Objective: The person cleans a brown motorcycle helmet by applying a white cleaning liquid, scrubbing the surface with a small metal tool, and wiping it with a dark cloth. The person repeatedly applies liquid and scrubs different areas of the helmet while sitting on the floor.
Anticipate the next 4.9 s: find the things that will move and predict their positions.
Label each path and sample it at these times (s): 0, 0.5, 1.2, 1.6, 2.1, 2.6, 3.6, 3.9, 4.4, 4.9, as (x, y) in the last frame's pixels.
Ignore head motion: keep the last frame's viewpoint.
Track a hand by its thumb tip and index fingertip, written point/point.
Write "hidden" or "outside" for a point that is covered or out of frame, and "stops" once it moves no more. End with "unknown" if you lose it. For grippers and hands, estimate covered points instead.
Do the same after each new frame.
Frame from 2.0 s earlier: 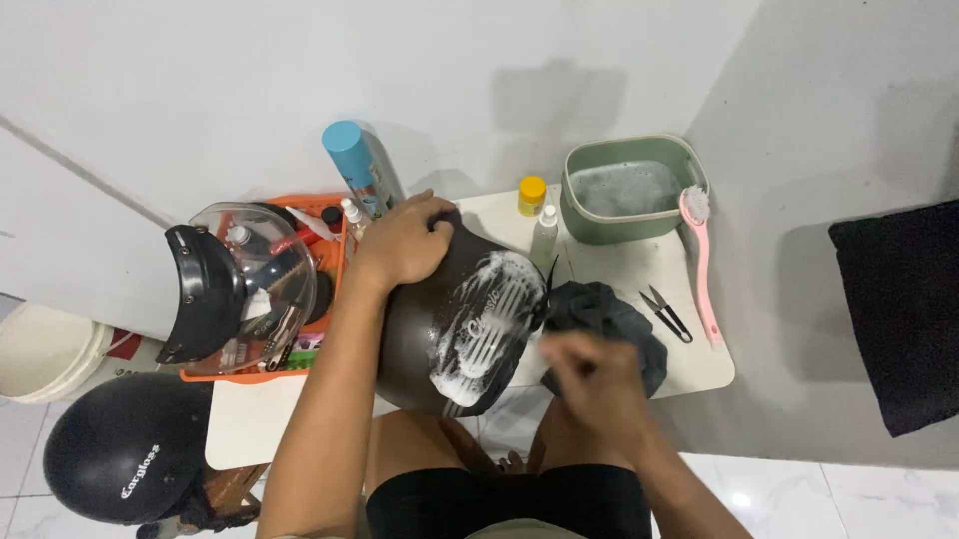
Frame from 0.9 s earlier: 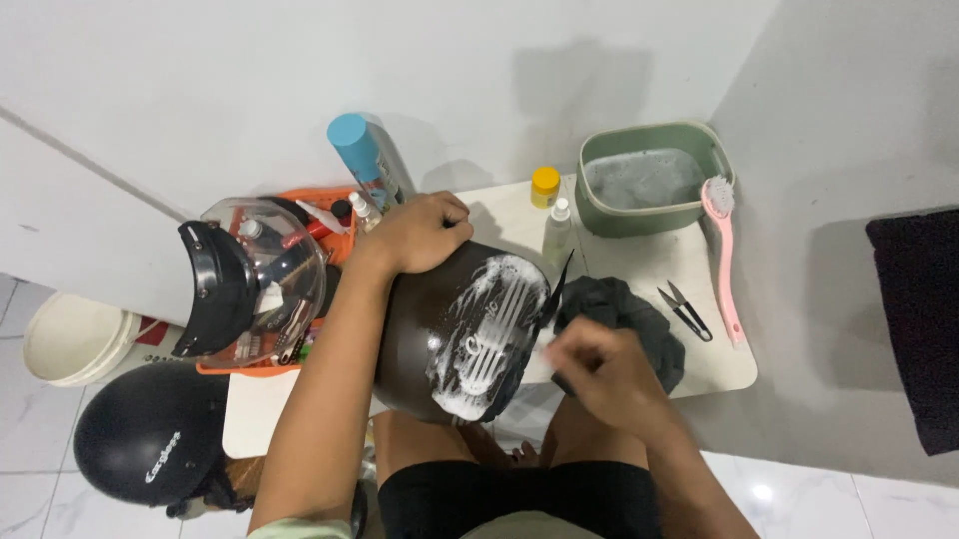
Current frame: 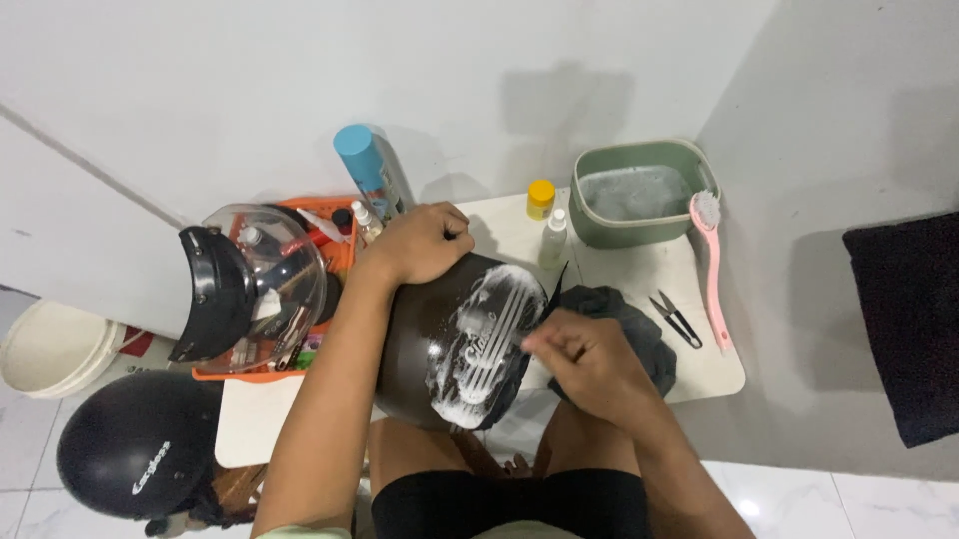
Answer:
clear toothbrush: (524, 343) (549, 344) (528, 395) (546, 329) (519, 378) (611, 274) (622, 209) (627, 191) (640, 236) (556, 318)
left hand: (471, 224)/(461, 259) (462, 224)/(457, 254) (458, 224)/(444, 254) (458, 228)/(442, 253) (458, 229)/(444, 253) (461, 227)/(443, 252) (459, 225)/(445, 250) (461, 226)/(448, 251) stops
right hand: (533, 340)/(534, 354) (558, 347)/(561, 359) (532, 400)/(539, 404) (556, 339)/(560, 347) (522, 383)/(525, 393) (620, 284)/(619, 285) (634, 203)/(630, 204) (640, 190)/(636, 192) (654, 249)/(650, 246) (571, 332)/(567, 334)

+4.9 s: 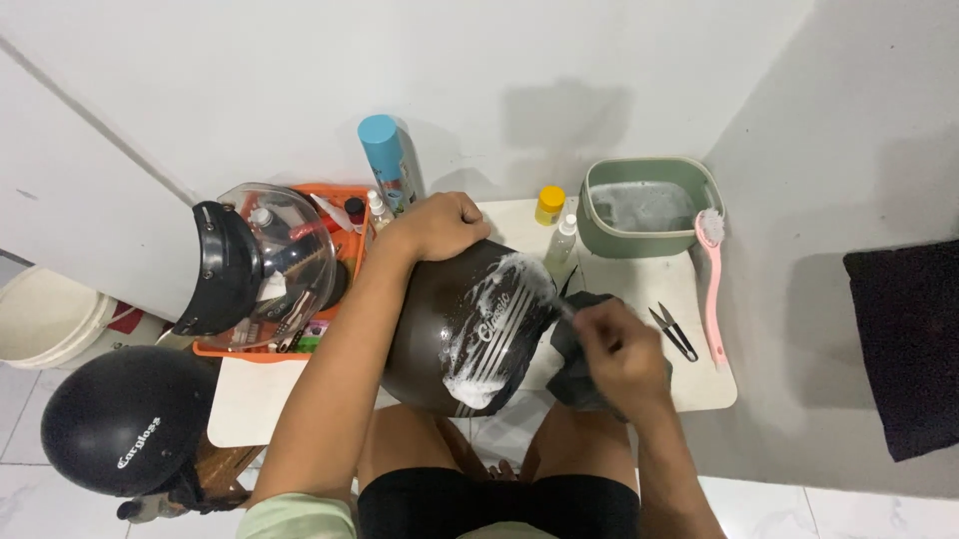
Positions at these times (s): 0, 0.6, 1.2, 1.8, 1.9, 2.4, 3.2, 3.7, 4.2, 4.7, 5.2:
clear toothbrush: (568, 310) (566, 353) (539, 369) (534, 370) (563, 316) (534, 375) (515, 402) (544, 359) (575, 303) (548, 311) (548, 308)
right hand: (582, 324)/(577, 326) (572, 358)/(575, 359) (551, 375)/(560, 383) (547, 375)/(548, 379) (575, 326)/(577, 340) (543, 384)/(537, 381) (525, 412)/(526, 412) (544, 367)/(553, 374) (586, 311)/(586, 325) (557, 320)/(557, 331) (557, 312)/(554, 326)

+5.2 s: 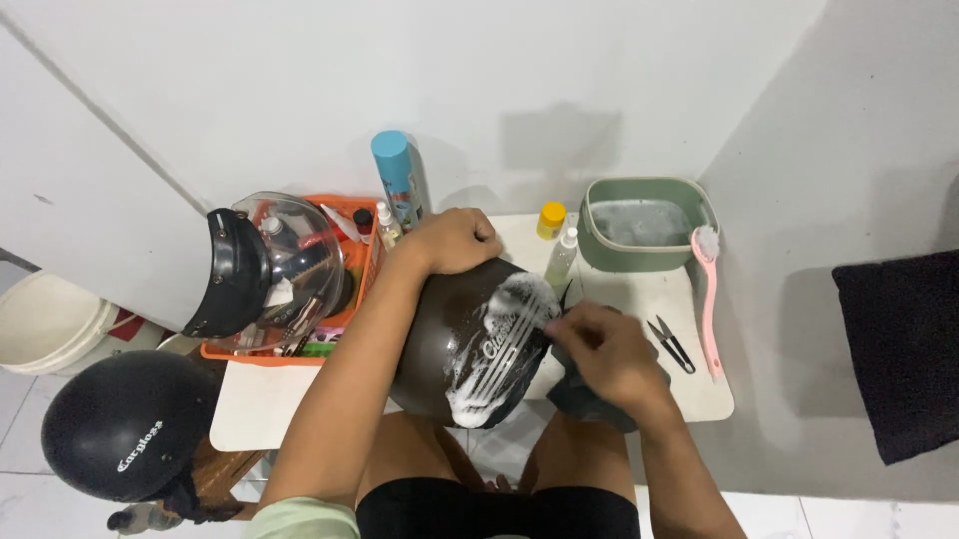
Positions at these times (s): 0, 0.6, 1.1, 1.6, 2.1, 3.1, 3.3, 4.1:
clear toothbrush: (550, 323) (569, 313) (580, 325) (584, 327) (571, 308) (589, 329) (575, 319) (631, 272)
right hand: (559, 328)/(555, 341) (577, 316)/(578, 327) (593, 335)/(596, 347) (597, 329)/(591, 342) (558, 329)/(551, 328) (562, 351)/(568, 343) (552, 339)/(556, 342) (634, 299)/(631, 287)

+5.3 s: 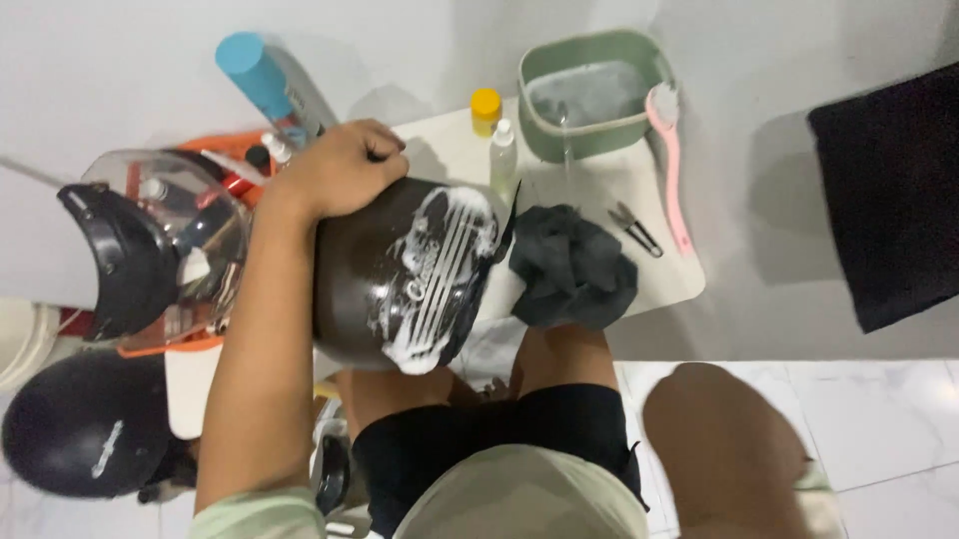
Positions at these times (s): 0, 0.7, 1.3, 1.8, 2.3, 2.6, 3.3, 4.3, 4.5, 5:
black thread snips: (635, 229) (634, 220) (644, 234) (642, 237) (549, 261) (534, 263) (583, 243) (505, 265) (502, 262) (498, 263)
left hand: (409, 149)/(402, 182) (402, 136)/(396, 176) (399, 142)/(399, 177) (402, 144)/(402, 180) (404, 142)/(404, 182) (403, 145)/(402, 183) (402, 144)/(397, 181) (390, 142)/(392, 172) stops
right hand: outside/(725, 526) (636, 250)/(637, 222) (649, 238)/(648, 228) (637, 242)/(636, 228) (554, 265)/(545, 251) (535, 266)/(535, 252) (581, 250)/(570, 236) (509, 274)/(492, 262) (506, 268)/(489, 258) (502, 268)/(485, 261)

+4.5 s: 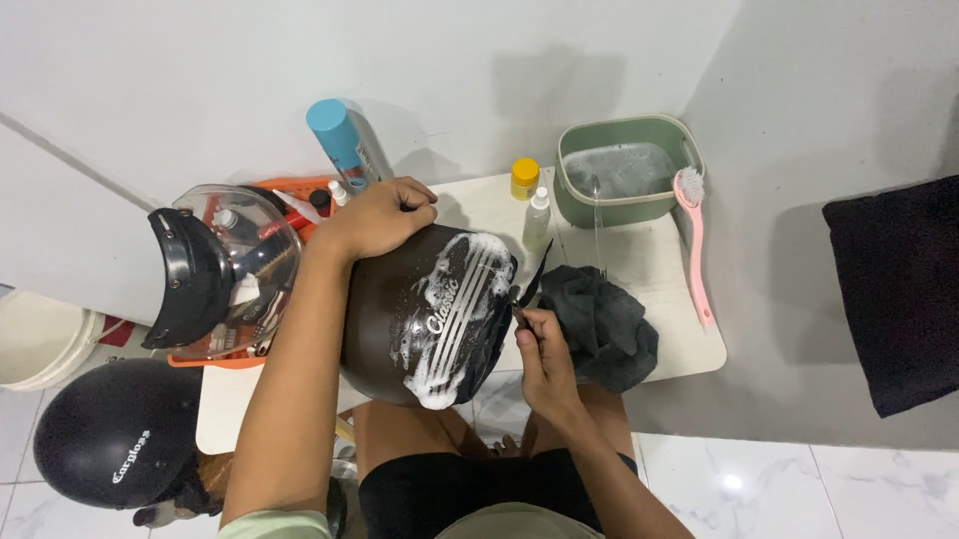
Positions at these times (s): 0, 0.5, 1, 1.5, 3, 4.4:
clear toothbrush: (598, 223) (598, 223) (598, 223) (598, 223) (598, 223) (555, 316)
black thread snips: (523, 320) (519, 321) (537, 319) (642, 283) (639, 292) (639, 292)
left hand: (435, 207)/(433, 233) (434, 209)/(431, 237) (436, 207)/(435, 232) (437, 206)/(434, 235) (438, 209)/(430, 244) (450, 223)/(447, 229)
right hand: (525, 327)/(511, 317) (522, 327)/(506, 319) (544, 325)/(533, 313) (640, 294)/(654, 277) (512, 308)/(512, 292) (580, 336)/(563, 317)

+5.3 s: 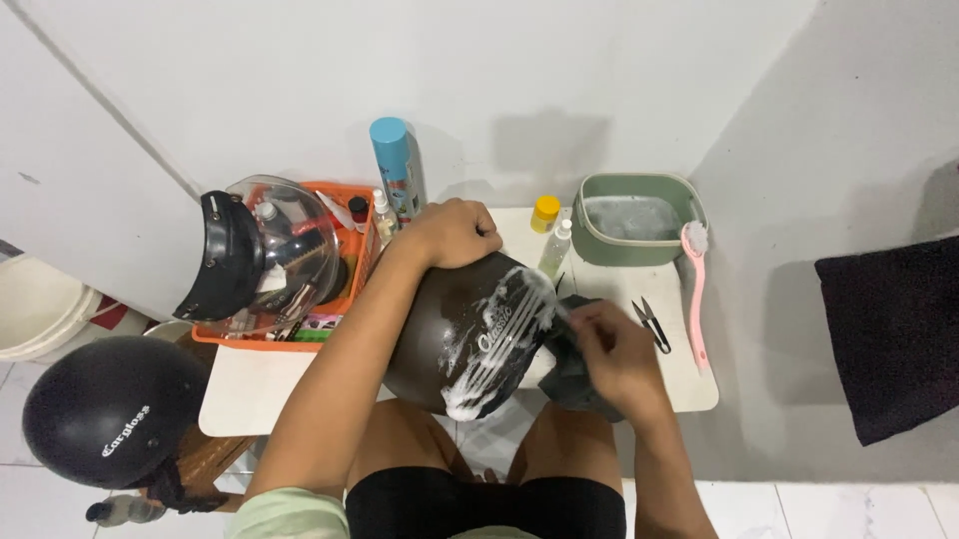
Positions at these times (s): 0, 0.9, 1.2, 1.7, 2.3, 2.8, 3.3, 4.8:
clear toothbrush: (566, 316) (561, 330) (569, 350) (575, 332) (564, 320) (551, 344) (543, 345) (624, 235)
right hand: (574, 328)/(563, 331) (568, 354)/(562, 349) (576, 372)/(569, 366) (579, 357)/(575, 363) (565, 340)/(561, 341) (566, 341)/(559, 344) (554, 357)/(545, 355) (643, 235)/(645, 233)

